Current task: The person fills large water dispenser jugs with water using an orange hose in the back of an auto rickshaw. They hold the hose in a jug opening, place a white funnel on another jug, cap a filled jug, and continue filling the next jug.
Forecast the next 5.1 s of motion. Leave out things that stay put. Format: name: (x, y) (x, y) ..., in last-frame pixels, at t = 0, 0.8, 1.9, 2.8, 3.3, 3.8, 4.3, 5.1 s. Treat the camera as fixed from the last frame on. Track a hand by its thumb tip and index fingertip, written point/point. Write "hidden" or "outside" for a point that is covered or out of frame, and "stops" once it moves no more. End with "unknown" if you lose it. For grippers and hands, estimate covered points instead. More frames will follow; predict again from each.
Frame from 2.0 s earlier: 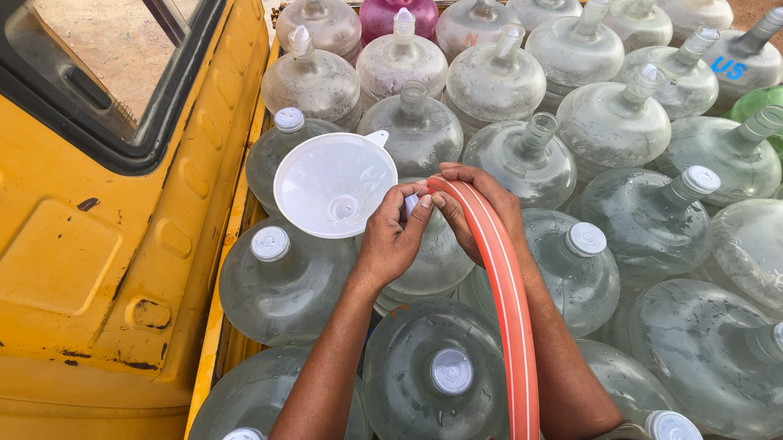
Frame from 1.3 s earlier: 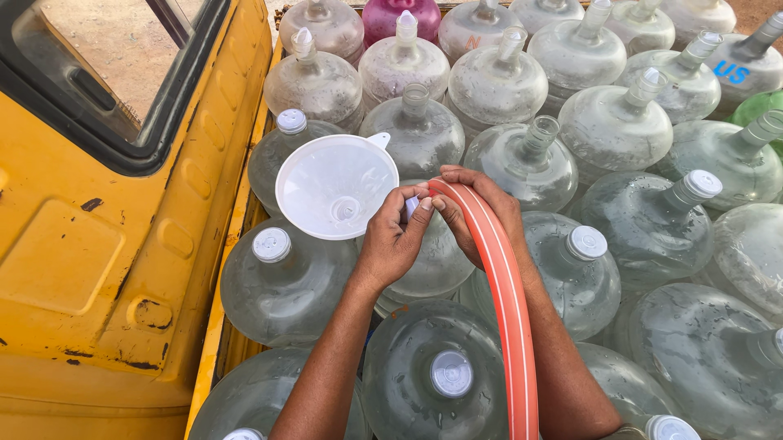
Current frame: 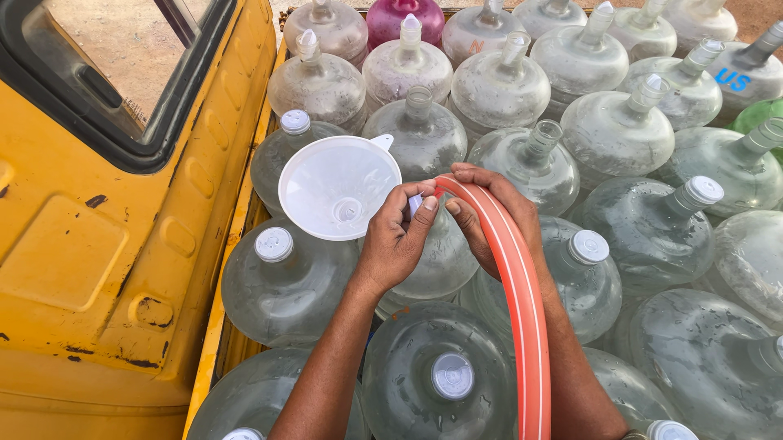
orange striped hose: (524, 287) (503, 292) stops
left hand: (432, 202)/(431, 188) (429, 204)/(426, 197) stops
right hand: (447, 203)/(459, 177) (433, 204)/(444, 180) stops

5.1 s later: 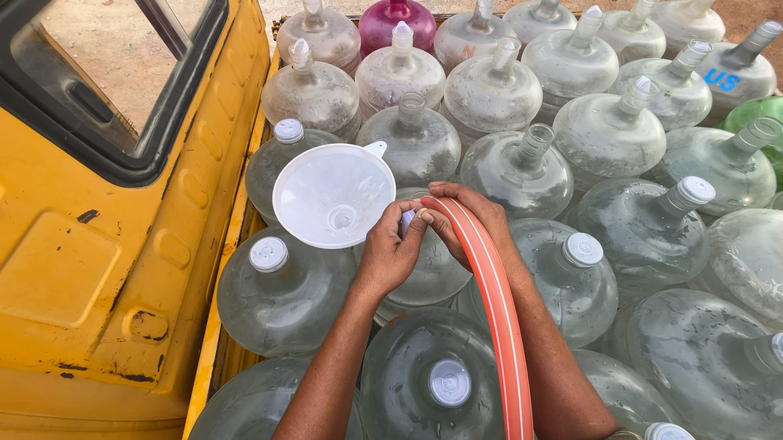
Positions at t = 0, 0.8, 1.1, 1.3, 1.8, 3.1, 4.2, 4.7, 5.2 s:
white plastic funnel: (334, 196) (334, 196) (334, 196) (334, 196) (334, 196) (334, 196) (334, 196) (334, 196) (267, 108)
white jug cap: (406, 220) (407, 220) (407, 220) (408, 220) (408, 220) (409, 221) hidden hidden (305, 222)
white jug cap: (341, 219) (341, 219) (341, 219) (341, 219) (341, 219) (341, 219) hidden hidden (304, 192)
left hand: (425, 213)/(419, 207) (425, 213)/(418, 206) (425, 214)/(419, 207) (426, 213)/(420, 206) (426, 215)/(419, 208) (428, 216)/(420, 207) (355, 227)/(345, 226) (371, 241)/(343, 217) (277, 167)/(289, 180)

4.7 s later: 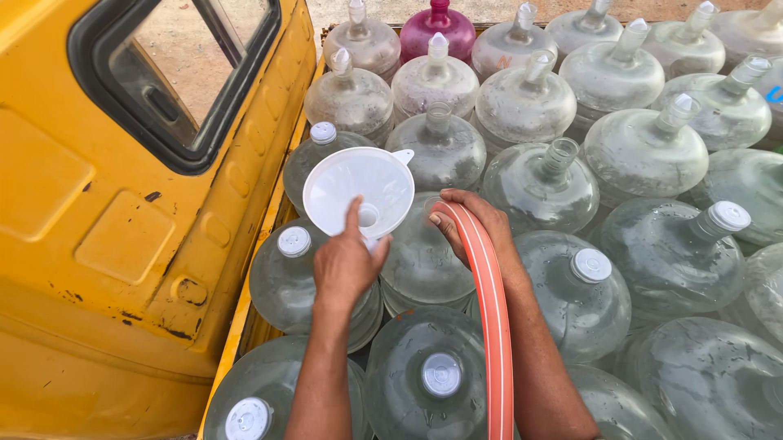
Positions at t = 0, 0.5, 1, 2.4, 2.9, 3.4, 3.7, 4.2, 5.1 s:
orange striped hose: (493, 303) (497, 305) (496, 297) (489, 301) (490, 301) (484, 298) (498, 300) (490, 287) (491, 278)
white plastic funnel: (358, 191) (302, 113) (327, 154) stops
white jug cap: hidden (327, 216) (381, 241) hidden hidden hidden (382, 249) (412, 211) (403, 205)
white jug cap: hidden (328, 189) (382, 217) hidden hidden hidden hidden hidden hidden
left hand: (384, 238)/(361, 215) (306, 166)/(316, 178) (357, 196)/(370, 201) unknown

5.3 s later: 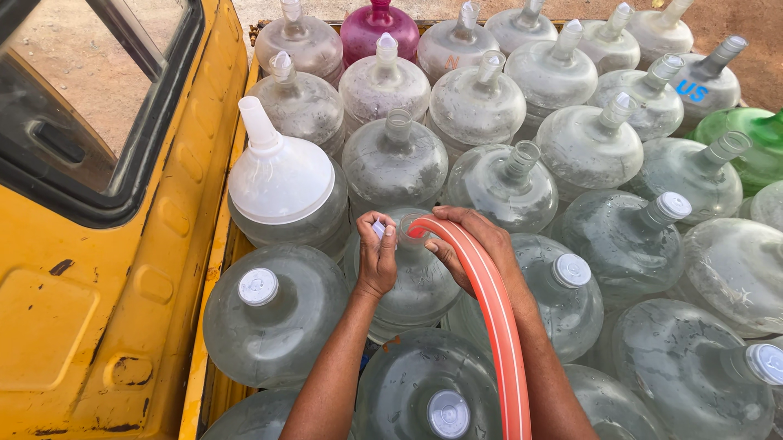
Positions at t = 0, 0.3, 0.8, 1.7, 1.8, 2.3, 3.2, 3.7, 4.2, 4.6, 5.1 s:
orange striped hose: (497, 308) (498, 307) (501, 305) (504, 306) (505, 305) (507, 305) (586, 268) (566, 257) (556, 263) (551, 258) (550, 256)
white jug cap: (378, 230) (378, 228) (378, 228) (380, 228) (380, 228) (373, 225) hidden hidden (407, 216) hidden hidden
left hand: (390, 227)/(386, 219) (387, 227)/(385, 219) (387, 225)/(387, 219) (389, 224)/(390, 220) (390, 225)/(390, 220) (386, 221)/(385, 215) (433, 227)/(422, 216) (539, 167)/(540, 127) (531, 157)/(532, 147) stops
right hand: (427, 244)/(438, 214) (428, 243)/(439, 213) (432, 243)/(441, 213) (433, 244)/(442, 212) (433, 245)/(443, 212) (433, 244)/(442, 210) (556, 129)/(561, 124) (541, 140)/(550, 138) (533, 138)/(542, 134) (530, 143)/(536, 137) (530, 144)/(536, 138)

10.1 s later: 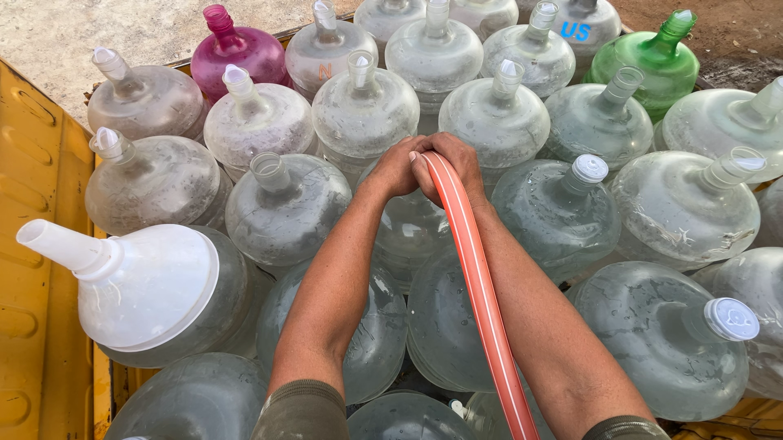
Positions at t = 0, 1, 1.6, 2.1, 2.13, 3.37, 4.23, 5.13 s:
orange striped hose: (481, 287) (477, 280) (479, 283) (478, 275) (477, 276) (484, 270) stops

